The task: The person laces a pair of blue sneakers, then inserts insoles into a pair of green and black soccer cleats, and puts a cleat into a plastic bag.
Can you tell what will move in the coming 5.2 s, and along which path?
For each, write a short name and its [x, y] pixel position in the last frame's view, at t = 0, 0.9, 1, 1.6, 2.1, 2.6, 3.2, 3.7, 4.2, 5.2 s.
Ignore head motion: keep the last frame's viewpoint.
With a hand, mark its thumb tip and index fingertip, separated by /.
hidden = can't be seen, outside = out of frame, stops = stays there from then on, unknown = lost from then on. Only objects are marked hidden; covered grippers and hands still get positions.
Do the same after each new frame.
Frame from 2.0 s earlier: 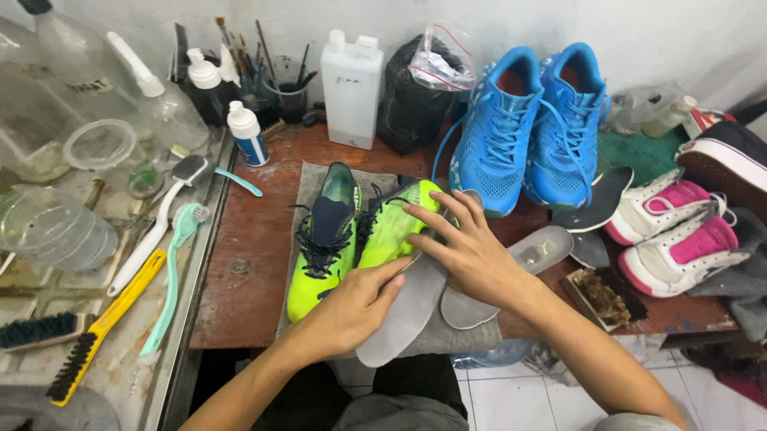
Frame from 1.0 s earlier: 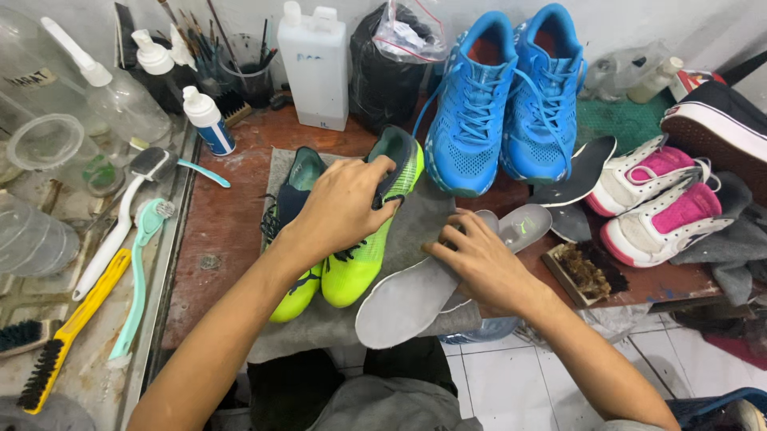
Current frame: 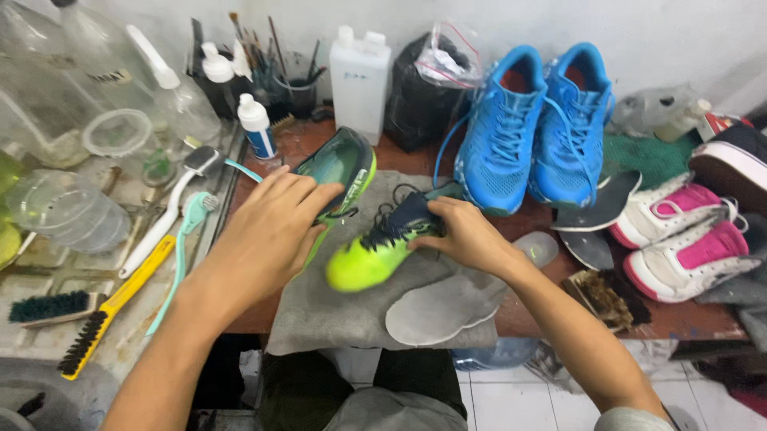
green and black soccer cleat: [330, 192] [363, 248] [362, 247] [365, 248] [365, 248] [365, 248] [365, 248] [357, 247] stops
green and black soccer cleat: [389, 237] [362, 194] stops
gray insole: [453, 299] [455, 297] [463, 298] [466, 253] [421, 185] [414, 167] [458, 218] [468, 234] [457, 222] [486, 210]
left hand: [322, 231]/[335, 193] [390, 261]/[396, 262] [387, 258]/[394, 259] [412, 272]/[411, 210] [368, 165]/[360, 131] [390, 155]/[388, 134] [444, 226]/[437, 193] [382, 269]/[389, 230] [376, 269]/[388, 235] [384, 263]/[387, 239]
right hand: [413, 246]/[425, 209] [480, 326]/[469, 269] [484, 323]/[479, 274] [498, 283]/[491, 232] [449, 227]/[449, 186] [458, 194]/[431, 195] [464, 231]/[473, 182] [477, 261]/[454, 204] [423, 266]/[420, 233] [406, 256]/[412, 246]

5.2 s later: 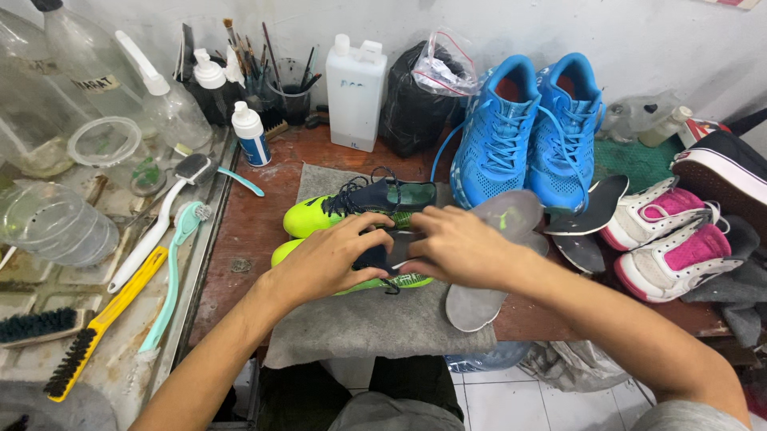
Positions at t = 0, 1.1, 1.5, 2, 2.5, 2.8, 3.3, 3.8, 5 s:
green and black soccer cleat: [357, 261] [357, 260] [356, 260] [354, 260] [353, 261] [353, 261] [358, 260] [391, 281] [382, 282]
gray insole: [485, 223] [399, 253] [397, 258] [399, 258] [399, 262] [413, 265] [437, 271] stops
gray insole: [489, 291] [489, 291] [489, 291] [489, 291] [489, 291] [489, 291] [489, 291] [506, 281] [494, 176]
left hand: [385, 276]/[387, 252] [382, 276]/[385, 250] [384, 277]/[386, 250] [384, 276]/[386, 250] [384, 276]/[386, 249] [384, 277]/[388, 249] [384, 282]/[392, 247] [405, 276]/[412, 264] [336, 190]/[346, 183]
right hand: [407, 269]/[412, 259] [402, 267]/[404, 263] [403, 271]/[401, 266] [412, 264]/[411, 266] [415, 282]/[424, 275] [406, 286]/[415, 278] [442, 279]/[431, 262] [500, 329]/[478, 264] [462, 200]/[455, 164]

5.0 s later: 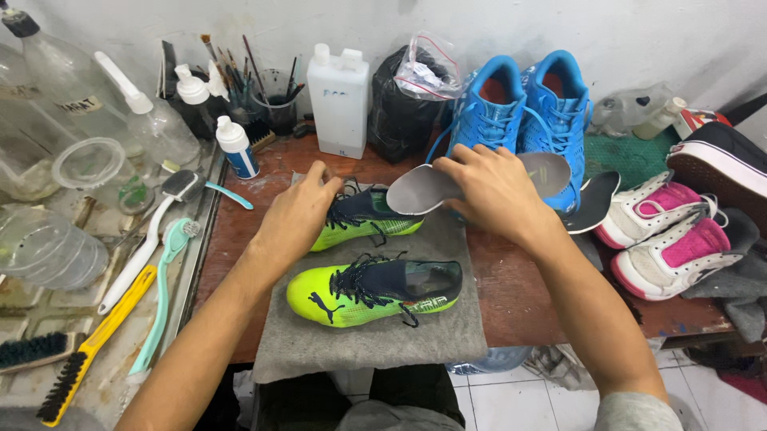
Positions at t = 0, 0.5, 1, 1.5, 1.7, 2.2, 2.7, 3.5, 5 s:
gray insole: [477, 183] [459, 176] [436, 189] [390, 201] [387, 203] [389, 206] [390, 201] stops
left hand: [322, 201]/[332, 193] [349, 243]/[348, 193] stops
right hand: [450, 206]/[441, 171] [437, 204]/[418, 164] [388, 219]/[376, 195] [408, 211]/[409, 207] [402, 220]/[402, 213] [401, 219]/[407, 213] [408, 210]/[411, 208] [395, 221]/[396, 210] [393, 237]/[401, 224]

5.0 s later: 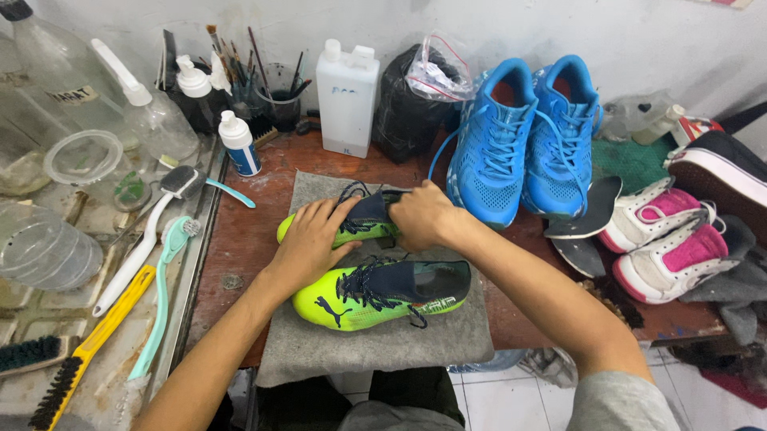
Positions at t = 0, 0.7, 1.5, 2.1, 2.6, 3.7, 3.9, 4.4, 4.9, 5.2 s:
green and black soccer cleat: [380, 295] [380, 295] [390, 260] [397, 255] stops
green and black soccer cleat: [356, 221] [357, 220] [341, 233] [343, 246] stops
left hand: [355, 244]/[357, 198] [342, 234]/[342, 175] [340, 264]/[324, 221] [305, 232]/[327, 199] [332, 210]/[346, 197] [326, 213]/[331, 201] [352, 216]/[359, 193] [386, 235]/[388, 211] stops
right hand: [401, 238]/[408, 226] [415, 241]/[404, 212] [420, 210]/[390, 219] [412, 210]/[410, 208] [376, 223]/[378, 216] [382, 210]/[381, 210] [388, 205]/[388, 199] [450, 67]/[438, 66] [436, 66]/[447, 67] [446, 56]/[458, 43]

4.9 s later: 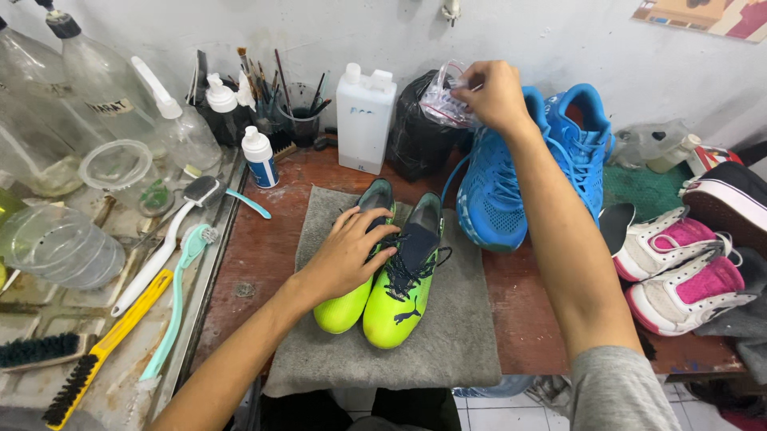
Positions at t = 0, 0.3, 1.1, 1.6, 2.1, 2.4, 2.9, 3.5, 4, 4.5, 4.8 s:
green and black soccer cleat: [354, 261] [354, 261] [354, 261] [354, 261] [350, 265] [347, 273] [340, 272] [352, 268] [348, 266] [347, 255] [347, 255]
small white silica gel packet: hidden [468, 90] [373, 190] [361, 218] [361, 218] [361, 218] hidden hidden hidden hidden hidden
small white silica gel packet: hidden [471, 95] [423, 186] hidden hidden hidden hidden hidden hidden hidden [435, 228]
left hand: [394, 251]/[397, 232] [392, 252]/[400, 228] [369, 190]/[375, 180] [343, 209]/[373, 196] [342, 230]/[357, 209] [324, 240]/[340, 217] [293, 232]/[304, 223] [352, 228]/[348, 235] [354, 221]/[359, 219] [398, 237]/[413, 226] [386, 229]/[396, 228]
right hand: [450, 92]/[461, 93] [460, 83]/[472, 71] [400, 180]/[418, 181] [416, 209]/[409, 206] [383, 235]/[378, 227] [382, 245]/[385, 234] [382, 254]/[380, 241] [388, 234]/[377, 217] [421, 222]/[427, 213] [447, 258]/[444, 244] [454, 255]/[445, 242]

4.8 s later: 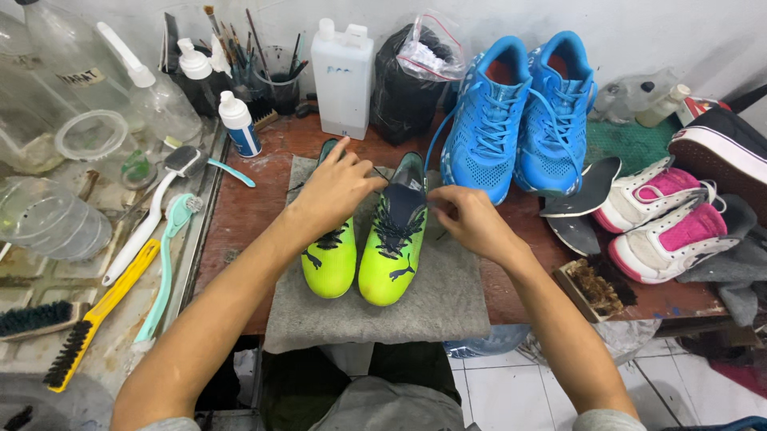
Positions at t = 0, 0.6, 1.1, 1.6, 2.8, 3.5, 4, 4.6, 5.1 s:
green and black soccer cleat: [395, 235] [396, 234] [388, 227] [390, 219] stops
clear pack of plastic bags: hidden hidden hidden outside outside outside outside [686, 156] [698, 154]
left hand: [368, 189]/[377, 188] [362, 177]/[368, 165] [367, 186]/[378, 175] [445, 225]/[467, 208] [655, 287]/[693, 275] outside [711, 95]/[685, 110] [631, 241]/[652, 204] [642, 197]/[636, 197]
right hand: [435, 211]/[426, 200] [433, 203]/[425, 183] [404, 194]/[395, 177] [471, 247]/[466, 223] outside outside [724, 184]/[708, 202] [668, 213]/[704, 206] [646, 216]/[645, 212]

